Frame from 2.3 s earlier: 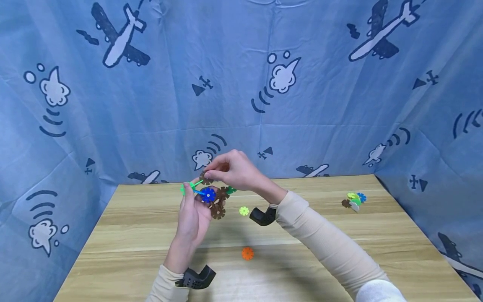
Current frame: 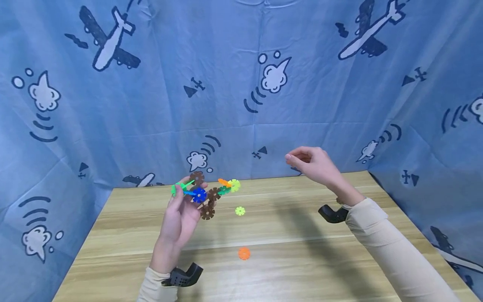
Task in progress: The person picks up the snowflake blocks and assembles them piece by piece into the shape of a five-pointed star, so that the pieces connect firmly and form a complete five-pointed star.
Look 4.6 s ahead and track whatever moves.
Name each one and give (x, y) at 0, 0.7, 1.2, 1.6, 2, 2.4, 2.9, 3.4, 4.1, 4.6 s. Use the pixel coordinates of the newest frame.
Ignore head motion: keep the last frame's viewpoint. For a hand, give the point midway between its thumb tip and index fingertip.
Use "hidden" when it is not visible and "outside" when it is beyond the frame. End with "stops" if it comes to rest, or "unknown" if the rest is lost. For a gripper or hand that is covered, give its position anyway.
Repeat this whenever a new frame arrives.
large multicolored snowflake block assembly: (203, 195) (203, 193) (198, 193) (189, 192) (187, 191) (192, 191) (196, 192) (205, 193) (210, 195) (215, 196)
brown, green and white snowflake block cluster: (344, 200) (344, 200) (344, 200) (344, 200) (344, 200) (339, 199) (337, 198) (327, 179) (251, 146) (220, 157)
left hand: (194, 180) (187, 180) (182, 181) (171, 181) (169, 179) (176, 178) (179, 179) (190, 179) (197, 179) (204, 178)
right hand: (293, 157) (332, 167) (348, 182) (352, 199) (354, 200) (351, 200) (349, 201) (331, 181) (258, 146) (227, 156)

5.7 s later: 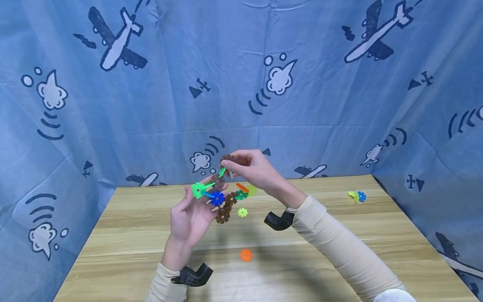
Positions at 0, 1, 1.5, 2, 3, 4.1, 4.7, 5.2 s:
large multicolored snowflake block assembly: (221, 198) (221, 198) (218, 199) (216, 198) (211, 193) (225, 197) (228, 199) (227, 201)
brown, green and white snowflake block cluster: (226, 164) (227, 167) (224, 169) (221, 171) (213, 165) (217, 168) (212, 178) (208, 181)
left hand: (211, 179) (219, 184) (222, 187) (221, 186) (198, 181) (210, 189) (214, 195) (219, 183)
right hand: (231, 165) (232, 167) (228, 171) (224, 174) (247, 179) (252, 172) (252, 173) (250, 176)

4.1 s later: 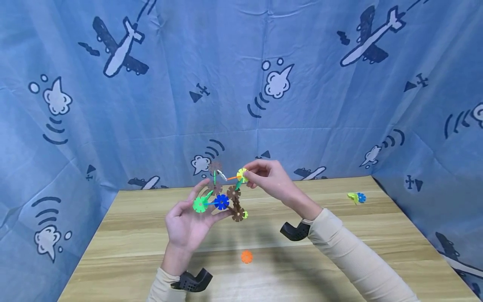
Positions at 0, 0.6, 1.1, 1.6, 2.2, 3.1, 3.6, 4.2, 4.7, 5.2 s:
large multicolored snowflake block assembly: (224, 198) (228, 200) (227, 203) (226, 204) (224, 203) (221, 203) (205, 199) (185, 196) (183, 197) (191, 197)
brown, green and white snowflake block cluster: (217, 170) (212, 179) (208, 182) (207, 185) (202, 185) (198, 183) (181, 181) (159, 180) (157, 181) (165, 179)
single lime snowflake block: (245, 215) (245, 215) (245, 215) (245, 215) (245, 215) (245, 215) (245, 215) (245, 215) (243, 212) (245, 192)
left hand: (210, 190) (214, 196) (218, 184) (219, 187) (214, 184) (210, 182) (193, 180) (172, 178) (170, 179) (179, 178)
right hand: (251, 173) (251, 174) (250, 177) (248, 178) (249, 181) (251, 179) (253, 175) (248, 203) (253, 214) (253, 191)

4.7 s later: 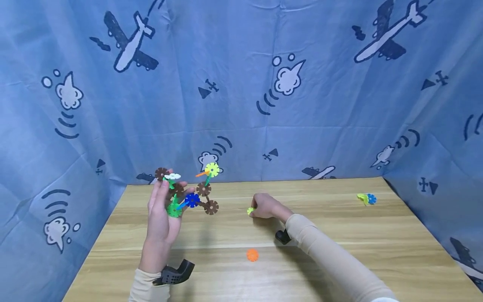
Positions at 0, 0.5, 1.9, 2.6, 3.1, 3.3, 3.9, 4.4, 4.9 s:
large multicolored snowflake block assembly: (191, 194) (198, 194) (227, 197) stops
brown, green and white snowflake block cluster: (165, 177) (174, 176) (206, 177) stops
single lime snowflake block: (251, 211) (253, 191) (228, 177) (228, 178) (227, 179) (226, 180) stops
left hand: (178, 175) (187, 175) (218, 174) stops
right hand: (259, 212) (260, 189) (239, 181) (239, 183) (238, 185) (238, 185) (236, 186) (237, 188) (241, 179)

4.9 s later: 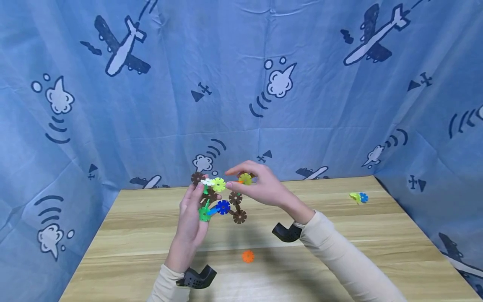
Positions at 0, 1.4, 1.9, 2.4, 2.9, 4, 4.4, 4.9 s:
right hand: (235, 181) (253, 176) (252, 176) (252, 175) (253, 175) (253, 177) (253, 174) (248, 180)

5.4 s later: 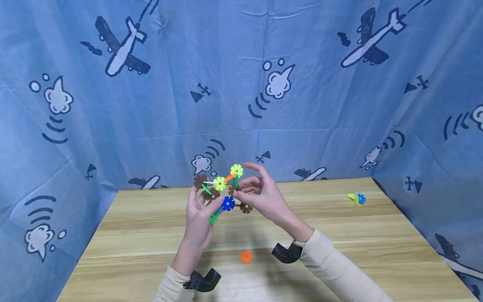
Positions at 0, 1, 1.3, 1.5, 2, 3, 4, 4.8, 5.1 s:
large multicolored snowflake block assembly: (225, 197) (225, 199) (228, 200) (229, 201) (229, 200) (230, 206) (228, 208) (231, 211) (231, 212)
brown, green and white snowflake block cluster: (203, 184) (203, 191) (205, 196) (207, 199) (205, 200) (207, 202) (203, 203) (208, 204) (209, 204)
single lime snowflake block: (220, 184) (219, 186) (221, 191) (221, 192) (217, 193) (219, 196) (215, 197) (221, 199) (221, 199)
lime and blue snowflake block cluster: (356, 199) (356, 199) (356, 199) (356, 199) (356, 199) (356, 199) hidden (259, 171) (245, 184)
left hand: (222, 187) (212, 183) (217, 189) (218, 191) (219, 190) (221, 194) (216, 195) (221, 195) (222, 195)
right hand: (247, 178) (247, 181) (247, 180) (247, 181) (247, 182) (248, 186) (350, 196) (269, 170) (257, 178)

